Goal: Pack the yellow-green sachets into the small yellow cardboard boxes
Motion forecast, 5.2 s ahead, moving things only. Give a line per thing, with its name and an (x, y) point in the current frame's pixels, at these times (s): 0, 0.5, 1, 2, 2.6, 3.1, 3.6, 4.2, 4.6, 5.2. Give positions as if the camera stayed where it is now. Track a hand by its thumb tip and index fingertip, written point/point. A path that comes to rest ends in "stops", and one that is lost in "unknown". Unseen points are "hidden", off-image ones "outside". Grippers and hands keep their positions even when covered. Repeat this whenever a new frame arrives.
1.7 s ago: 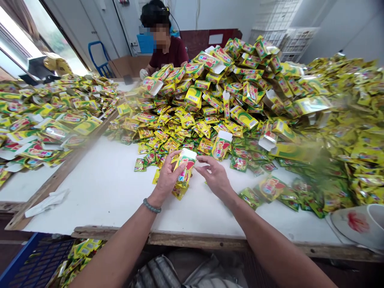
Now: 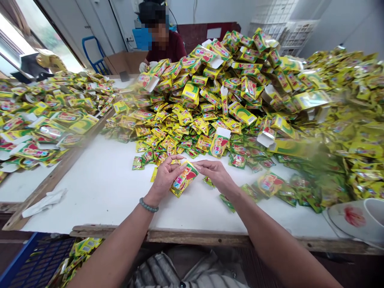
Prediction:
small yellow cardboard box: (184, 178) (163, 181) hidden hidden hidden hidden hidden hidden hidden hidden
small yellow cardboard box: (220, 143) (220, 143) (220, 143) (220, 143) (220, 143) (211, 144) (187, 169) (188, 180) stops
bunch of yellow-green sachets: hidden (211, 179) (198, 181) (192, 171) (192, 170) (209, 151) (205, 157) (199, 164) (198, 163) (193, 165)
left hand: (188, 165)/(182, 159) (175, 170)/(168, 162) (136, 196)/(128, 203) (191, 170)/(187, 165) (193, 165)/(186, 163) (188, 158)/(183, 155) (192, 167)/(190, 164) (193, 171)/(192, 170) stops
right hand: (194, 168)/(188, 166) (205, 159)/(205, 158) (198, 178)/(201, 179) (193, 169)/(197, 162) (191, 170)/(193, 166) (210, 146)/(216, 151) unknown

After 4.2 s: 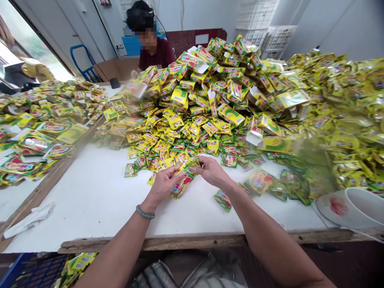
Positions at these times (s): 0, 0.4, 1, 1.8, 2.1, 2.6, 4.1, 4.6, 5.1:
small yellow cardboard box: (182, 183) (183, 181) (181, 183) (175, 169) (178, 176) (176, 182) (175, 180) hidden hidden
small yellow cardboard box: (259, 182) (259, 182) (259, 182) (259, 182) (259, 182) (259, 182) (259, 182) (263, 175) (199, 166)
left hand: (186, 174)/(186, 172) (185, 171)/(187, 168) (184, 171)/(186, 170) (176, 164)/(170, 154) (182, 170)/(178, 161) (181, 170)/(172, 163) (178, 166)/(177, 160) unknown
right hand: (189, 167)/(193, 170) (189, 166)/(190, 166) (187, 167)/(188, 168) (181, 167)/(184, 159) (183, 167)/(184, 163) (182, 168)/(181, 166) (182, 168)/(173, 166) (245, 174)/(253, 166) (184, 177)/(186, 160)

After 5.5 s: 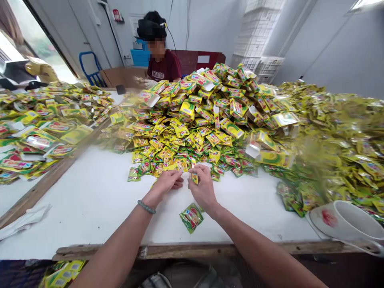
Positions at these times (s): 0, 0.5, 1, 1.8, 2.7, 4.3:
small yellow cardboard box: (196, 175) (160, 160) (158, 167) (171, 175) (182, 175) (181, 178)
left hand: (187, 168)/(184, 177) (165, 161)/(155, 159) (164, 161)/(156, 163) (176, 169)/(169, 170) (180, 173)/(174, 171) (183, 169)/(179, 164)
right hand: (190, 178)/(187, 171) (181, 163)/(180, 156) (179, 172)/(177, 165) unknown

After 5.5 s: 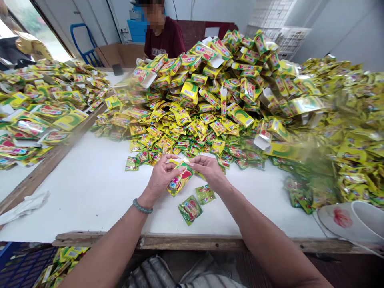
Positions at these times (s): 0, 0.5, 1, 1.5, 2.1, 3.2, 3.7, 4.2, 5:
small yellow cardboard box: (179, 179) (171, 177) (150, 191) hidden hidden hidden hidden hidden hidden
small yellow cardboard box: (263, 136) (263, 136) (263, 136) (263, 136) (263, 136) (263, 136) (263, 136) (261, 134) (179, 173)
green sachet: (190, 210) (190, 210) (190, 210) (190, 210) (185, 180) (183, 167) (183, 168) (178, 168) (195, 161)
left hand: (186, 167)/(177, 159) (177, 161)/(171, 156) (166, 176)/(161, 162) unknown
right hand: (186, 164)/(188, 164) (185, 165)/(177, 163) (190, 158)/(184, 158) (204, 157)/(202, 150) (200, 158)/(201, 155) (188, 159)/(190, 166) (180, 165)/(188, 166) (256, 130)/(258, 132) (190, 177)/(185, 178)

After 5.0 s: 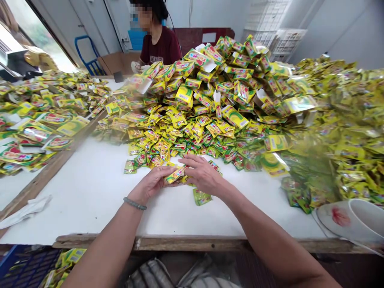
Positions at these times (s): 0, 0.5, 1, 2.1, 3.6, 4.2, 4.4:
small yellow cardboard box: (175, 174) (184, 172) (182, 176) (184, 179) (178, 173) (179, 180) (180, 179)
green sachet: (190, 162) (201, 157) hidden (193, 164) hidden hidden hidden
left hand: (176, 164)/(178, 167) (184, 170)/(180, 168) (183, 169)/(180, 169) (189, 172)/(185, 167) (185, 169)/(177, 159) stops
right hand: (187, 179)/(182, 179) (199, 155)/(200, 151) unknown

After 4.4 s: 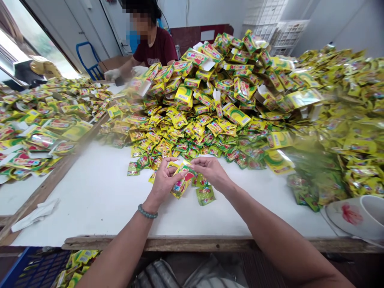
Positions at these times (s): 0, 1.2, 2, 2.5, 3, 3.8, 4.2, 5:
small yellow cardboard box: (280, 139) hidden (181, 163) (172, 170) (167, 168) (174, 184) (168, 177) (169, 179)
small yellow cardboard box: (279, 161) (287, 164) (215, 177) (206, 171) (224, 142) (221, 148) stops
green sachet: (201, 179) (201, 179) (201, 179) (201, 179) (201, 179) (192, 174) (180, 163) hidden
right hand: (186, 166)/(186, 168) (253, 134)/(272, 125) (186, 169)/(176, 158) (170, 191)/(172, 170) (206, 156)/(206, 149) (189, 172)/(190, 172) (187, 160)/(185, 151) (196, 157)/(193, 157)

